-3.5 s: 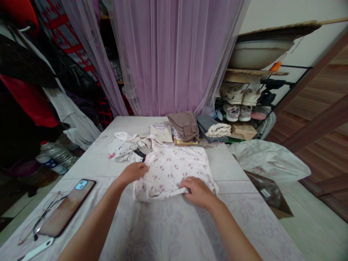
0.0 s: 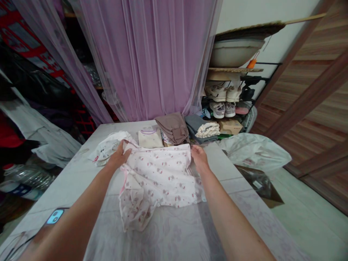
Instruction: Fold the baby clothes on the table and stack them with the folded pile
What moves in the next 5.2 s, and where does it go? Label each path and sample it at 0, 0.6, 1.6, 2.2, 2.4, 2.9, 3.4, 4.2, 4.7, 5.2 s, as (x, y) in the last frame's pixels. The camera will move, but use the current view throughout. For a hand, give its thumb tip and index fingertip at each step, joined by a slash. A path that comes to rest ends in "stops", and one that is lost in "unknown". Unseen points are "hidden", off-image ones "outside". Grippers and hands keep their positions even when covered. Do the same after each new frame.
white patterned baby shirt with pink collar: (159, 175) (161, 177) (156, 184) (158, 182) (158, 182) (158, 184) (157, 183) (157, 184) (152, 185) (152, 188)
right hand: (190, 149)/(192, 147) (202, 183)/(202, 184) (201, 200)/(207, 211) (193, 177)/(194, 178) (197, 177)/(196, 178) (199, 178)/(199, 180) (199, 177)/(199, 179) (191, 161)/(188, 161) (185, 158)/(185, 158) (183, 158)/(183, 159)

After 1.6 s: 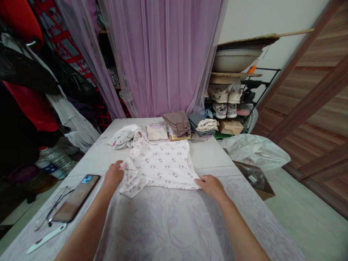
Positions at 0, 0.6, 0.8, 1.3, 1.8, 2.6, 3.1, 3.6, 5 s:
left hand: (119, 169)/(121, 162) (161, 170)/(160, 163) (153, 171)/(152, 162) (133, 157)/(127, 157) (129, 152)/(126, 154) (136, 150)/(136, 148) unknown
right hand: (196, 179)/(201, 187) (191, 163)/(192, 164) (195, 163)/(194, 165) (196, 163)/(196, 166) (197, 163)/(197, 166) (190, 151)/(188, 151) (185, 148)/(186, 149) (184, 148)/(184, 150) (191, 146)/(191, 146)

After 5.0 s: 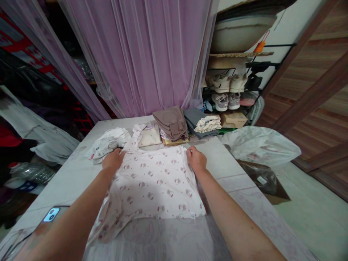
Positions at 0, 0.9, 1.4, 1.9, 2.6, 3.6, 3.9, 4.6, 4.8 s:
left hand: (124, 151)/(120, 151) (135, 173)/(135, 164) (182, 173)/(186, 165) (185, 171)/(185, 162) (172, 144)/(171, 150) (177, 153)/(176, 153) (178, 145)/(177, 146) (157, 169)/(157, 162) (140, 172)/(140, 164)
right hand: (189, 150)/(189, 150) (191, 165)/(190, 167) (192, 193)/(194, 198) (199, 200)/(193, 196) (197, 200)/(194, 203) (197, 199)/(194, 203) (200, 206)/(194, 208) (203, 207)/(208, 221) (198, 193)/(201, 205)

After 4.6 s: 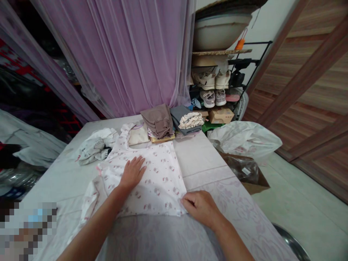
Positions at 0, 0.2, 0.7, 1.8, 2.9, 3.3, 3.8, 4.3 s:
white patterned baby shirt with pink collar: (142, 178) (142, 179) (139, 180) (144, 181) (141, 176) (141, 176) (140, 181) (136, 185)
left hand: (144, 167)/(145, 160) (127, 170)/(128, 163) (132, 152)/(133, 152) (134, 161)/(135, 152) (135, 160)/(136, 152) (135, 161)/(134, 153) (131, 210)/(133, 197) (87, 210)/(90, 205)
right hand: (185, 199)/(189, 212) (178, 186)/(183, 197) (166, 169)/(164, 170) (171, 143)/(173, 143) (152, 161)/(156, 151) (173, 177)/(172, 166) (170, 199)/(170, 184) (174, 197)/(170, 189)

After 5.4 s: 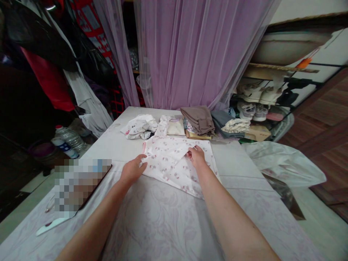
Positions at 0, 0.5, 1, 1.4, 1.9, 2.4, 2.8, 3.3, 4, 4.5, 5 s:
left hand: (145, 163)/(144, 157) (163, 168)/(165, 162) (165, 174)/(170, 168) (165, 174)/(171, 169) (162, 169)/(164, 160) (164, 170)/(161, 157) (163, 169)/(159, 156) (164, 169)/(159, 156) (167, 175)/(171, 168) stops
right hand: (187, 147)/(190, 144) (189, 145)/(190, 140) (186, 140)/(189, 142) (184, 137)/(185, 134) (168, 161)/(162, 155) (176, 154)/(175, 146) (184, 153)/(183, 146) (176, 166)/(172, 160) (185, 144)/(187, 145) (176, 151)/(172, 148) (175, 148)/(173, 144)

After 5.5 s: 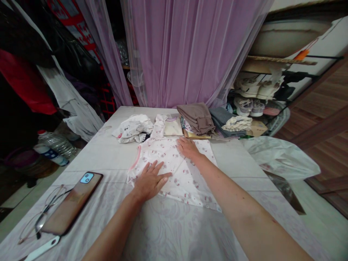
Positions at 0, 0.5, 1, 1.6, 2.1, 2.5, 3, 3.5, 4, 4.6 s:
white patterned baby shirt with pink collar: (174, 167) (173, 166) (177, 164) (178, 168) (181, 164) (176, 156) (179, 157) (177, 156) stops
left hand: (165, 179)/(171, 174) (164, 176)/(164, 164) (154, 164)/(152, 157) (151, 163)/(147, 164) (165, 141)/(163, 144) (143, 140)/(140, 137) (142, 158)/(140, 157) (138, 161)/(138, 150) (137, 165)/(136, 156) (151, 168)/(153, 165)
right hand: (178, 145)/(176, 141) (181, 155)/(180, 148) (196, 197)/(193, 190) (207, 206)/(204, 201) (213, 190)/(210, 192) (208, 158)/(206, 161) (217, 162)/(216, 152) (216, 160)/(216, 150) (214, 162)/(212, 156) (197, 165)/(193, 162)

